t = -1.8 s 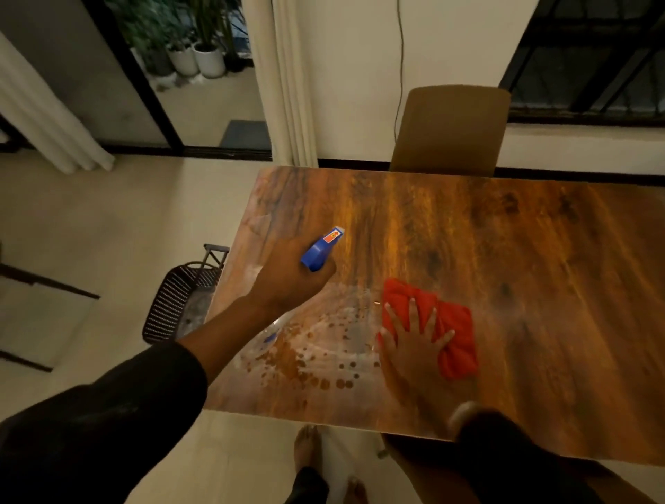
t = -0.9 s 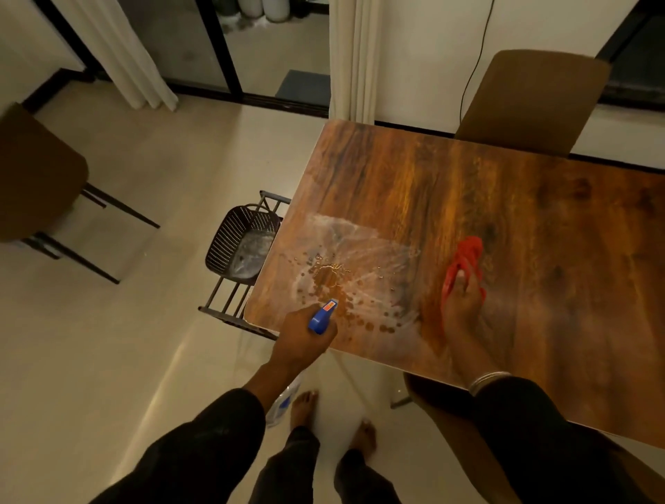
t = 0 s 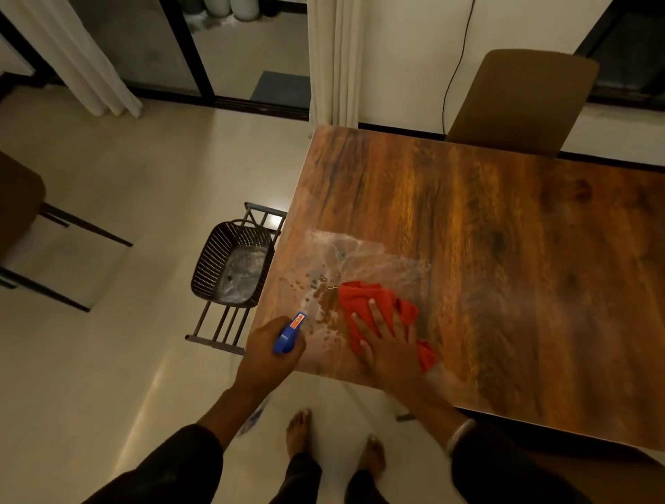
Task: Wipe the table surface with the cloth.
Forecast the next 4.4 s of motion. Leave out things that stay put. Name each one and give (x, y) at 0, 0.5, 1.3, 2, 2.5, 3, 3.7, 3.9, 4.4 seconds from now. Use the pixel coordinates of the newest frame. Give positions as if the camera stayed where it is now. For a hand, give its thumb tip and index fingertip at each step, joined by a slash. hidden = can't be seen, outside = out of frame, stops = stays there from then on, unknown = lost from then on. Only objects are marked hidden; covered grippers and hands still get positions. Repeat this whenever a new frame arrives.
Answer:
red cloth: (382, 320) (313, 315) (342, 267) (321, 242) (311, 271) (319, 182) (309, 188) (324, 134) (311, 211)
clear spray bottle with blue nozzle: (273, 369) (212, 349) (235, 295) (237, 281) (228, 280) (220, 271) (230, 243) (233, 243) (239, 256)
left hand: (302, 336)/(300, 335) (245, 322)/(242, 322) (262, 272)/(261, 269) (266, 262)/(264, 256) (254, 258)/(252, 255) (242, 251)/(241, 249) (250, 222)/(250, 225) (251, 225)/(250, 227) (263, 231)/(262, 235)
right hand: (363, 341)/(359, 313) (281, 327)/(289, 302) (308, 275)/(315, 251) (295, 255)/(294, 235) (285, 295)/(277, 272) (295, 191)/(294, 177) (290, 196)/(285, 183) (301, 142)/(303, 132) (283, 220)/(282, 205)

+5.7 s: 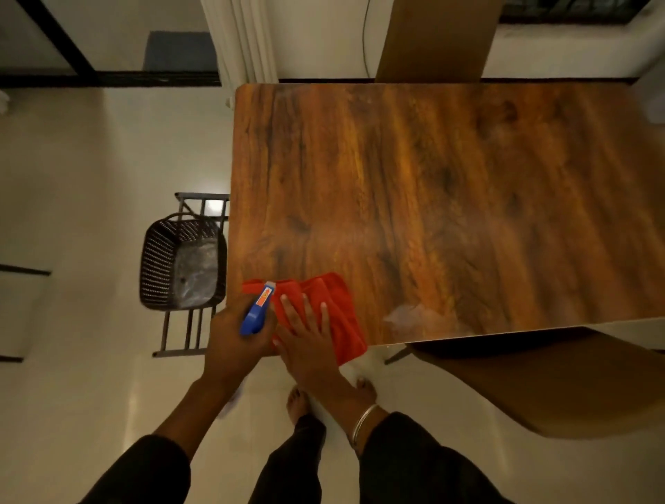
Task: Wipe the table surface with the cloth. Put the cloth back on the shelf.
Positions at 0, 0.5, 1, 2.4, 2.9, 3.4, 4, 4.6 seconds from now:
red cloth: (311, 315) (421, 302) (527, 289) outside (581, 191) (587, 150) outside (295, 49)
clear spray bottle with blue nozzle: (244, 348) (359, 337) (435, 289) (619, 177) (579, 166) (557, 115) outside (140, 87)
left hand: (278, 307)/(271, 300) (393, 313)/(394, 292) (471, 274)/(475, 253) (649, 173)/(664, 162) (608, 155)/(608, 152) (583, 73)/(589, 78) outside outside

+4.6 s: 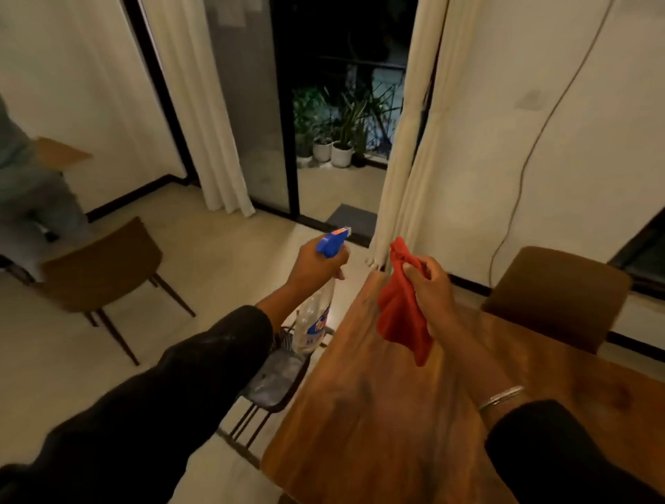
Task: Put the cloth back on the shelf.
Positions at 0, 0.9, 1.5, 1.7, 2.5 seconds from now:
red cloth: (403, 303) (297, 335) (294, 324) (291, 323) (290, 333)
clear spray bottle with blue nozzle: (319, 297) (262, 345) (261, 356) stops
left hand: (346, 252)/(341, 257) (275, 338)/(271, 325) (256, 342)/(263, 331) (281, 315)/(283, 318) (281, 333)/(284, 317)
right hand: (406, 262)/(407, 261) (297, 321)/(312, 320) (302, 316)/(302, 316) (301, 318)/(300, 317) (294, 338)/(302, 326)

